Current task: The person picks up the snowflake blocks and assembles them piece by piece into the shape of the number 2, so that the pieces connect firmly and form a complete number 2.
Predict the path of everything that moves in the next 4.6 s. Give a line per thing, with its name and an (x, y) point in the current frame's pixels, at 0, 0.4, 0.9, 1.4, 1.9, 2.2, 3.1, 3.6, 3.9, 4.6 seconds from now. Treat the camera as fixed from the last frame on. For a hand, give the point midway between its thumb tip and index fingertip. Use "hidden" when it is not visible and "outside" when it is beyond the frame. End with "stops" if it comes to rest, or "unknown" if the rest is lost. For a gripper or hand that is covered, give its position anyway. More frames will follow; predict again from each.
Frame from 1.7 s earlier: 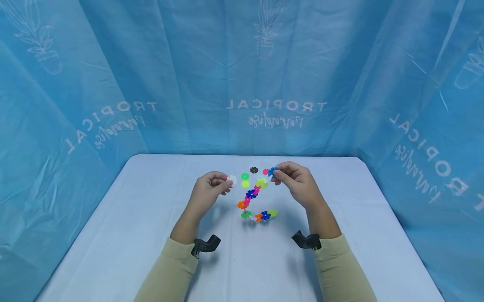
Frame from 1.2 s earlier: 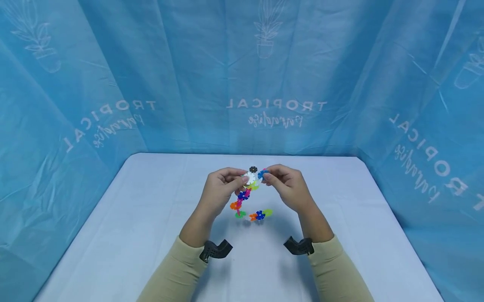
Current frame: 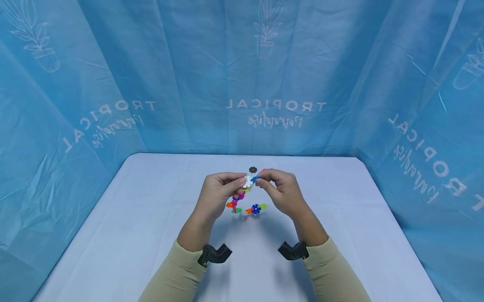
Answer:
multicolored snowflake block assembly: (240, 196) (238, 196) (243, 198) (243, 197) (241, 190) (247, 186) (249, 189) (245, 186) (243, 188) (244, 190)
white snowflake block: (248, 181) (245, 182) (244, 181) (244, 182) (251, 176) (257, 172) stops
orange snowflake block: (231, 182) (231, 182) (231, 182) (231, 182) (231, 182) (231, 182) (239, 169) (246, 172) stops
left hand: (241, 177) (240, 177) (238, 176) (239, 177) (228, 170) (222, 178) (234, 169) (240, 173) stops
right hand: (251, 180) (249, 180) (246, 179) (246, 180) (253, 176) (260, 171) stops

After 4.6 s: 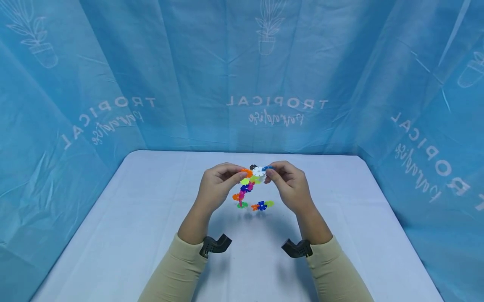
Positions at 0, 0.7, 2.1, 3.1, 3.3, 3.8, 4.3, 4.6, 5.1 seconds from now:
multicolored snowflake block assembly: (245, 189) (242, 190) (257, 193) (255, 193) (256, 190) (270, 185) (269, 187) (265, 188) (259, 186)
orange snowflake block: (247, 173) (247, 173) (260, 177) (260, 179) (267, 177) (283, 170) (281, 173) (277, 175) (269, 175)
neon yellow snowflake block: (246, 181) (246, 181) (246, 181) (246, 181) (246, 181) (246, 181) (245, 184) (243, 177) (255, 176)
left hand: (241, 173) (241, 175) (259, 181) (256, 182) (249, 177) (237, 181) (240, 184) (241, 178) (248, 171)
right hand: (261, 171) (257, 174) (258, 176) (255, 180) (261, 177) (278, 171) (277, 171) (273, 174) (265, 176)

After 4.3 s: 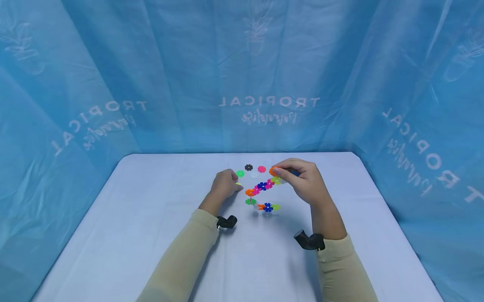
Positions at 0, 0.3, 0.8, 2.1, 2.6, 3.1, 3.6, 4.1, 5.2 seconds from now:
multicolored snowflake block assembly: (262, 186) (258, 187) (251, 186) (250, 188) (259, 184) (264, 184) (263, 186) (258, 189) (256, 194)
orange snowflake block: (273, 172) (269, 174) (261, 175) (255, 175) (269, 171) (275, 169) (271, 172) (266, 173) (263, 178)
neon yellow snowflake block: (239, 185) (236, 178) (247, 176) (249, 178) (262, 170) (269, 170) (265, 172) (260, 174) (256, 179)
left hand: (235, 184) (235, 178) (240, 172) (243, 173) (225, 167) (234, 173) (239, 174) (240, 173) (241, 178)
right hand: (269, 171) (265, 173) (257, 176) (248, 178) (263, 172) (271, 171) (266, 174) (261, 176) (258, 180)

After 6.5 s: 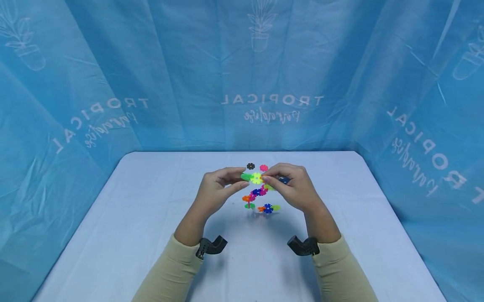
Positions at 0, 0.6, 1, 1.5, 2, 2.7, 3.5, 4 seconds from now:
multicolored snowflake block assembly: (256, 192) (255, 194) (255, 196) (258, 198) (276, 187) (282, 188) (270, 195) (263, 201)
green snowflake block: (247, 177) (249, 176) (254, 179) (256, 180) (282, 167) (287, 168) (271, 176) (261, 184)
left hand: (242, 178) (244, 179) (249, 182) (252, 183) (246, 176) (253, 175) (247, 172) (247, 177)
right hand: (257, 179) (252, 178) (252, 181) (252, 179) (280, 165) (283, 167) (268, 175) (258, 184)

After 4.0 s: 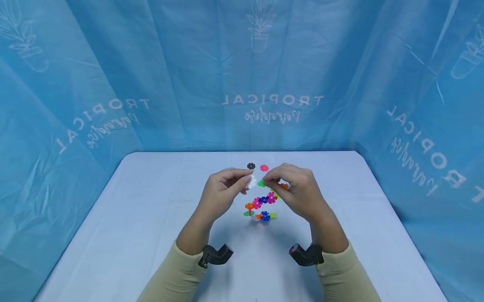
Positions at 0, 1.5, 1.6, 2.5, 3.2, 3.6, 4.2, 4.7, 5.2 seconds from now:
multicolored snowflake block assembly: (263, 200) (260, 197) (262, 197) (275, 192) (274, 193) (273, 195) (271, 200) stops
green snowflake block: (262, 183) (256, 181) (259, 181) (277, 174) (275, 176) (273, 178) (272, 180) (268, 183) (268, 182)
white snowflake block: (252, 181) (252, 181) (255, 181) (271, 172) (269, 173) (266, 175) (265, 179) stops
dark brown snowflake block: (251, 166) (251, 166) (251, 166) (252, 165) (252, 167) (258, 163) (254, 175) stops
left hand: (247, 176) (247, 175) (248, 173) (245, 160) (249, 169) (253, 166) (246, 177) stops
right hand: (259, 183) (252, 183) (255, 181) (273, 173) (271, 175) (269, 177) (267, 181) (264, 183) (262, 181)

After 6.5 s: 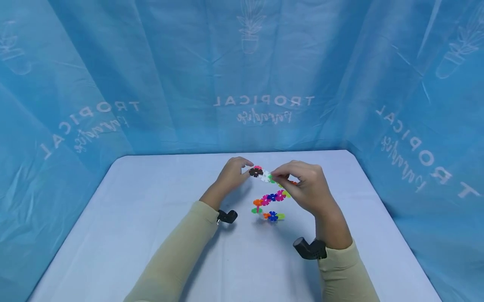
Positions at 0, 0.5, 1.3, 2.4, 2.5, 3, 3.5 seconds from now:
multicolored snowflake block assembly: (272, 197) (274, 197) (271, 201) (264, 202) (264, 203) (259, 200) (259, 202)
green snowflake block: (271, 179) (274, 178) (268, 182) (260, 185) (260, 185) (255, 183) hidden
white snowflake block: (265, 176) (268, 175) (262, 180) (254, 183) stops
dark brown snowflake block: (256, 172) (258, 171) (252, 176) (244, 182) stops
pink snowflake block: (258, 168) (258, 167) (247, 171) (230, 179) stops
left hand: (248, 168) (253, 167) (244, 171) (227, 177) stops
right hand: (267, 177) (269, 177) (263, 181) (256, 185) (255, 185) (250, 184) (245, 181)

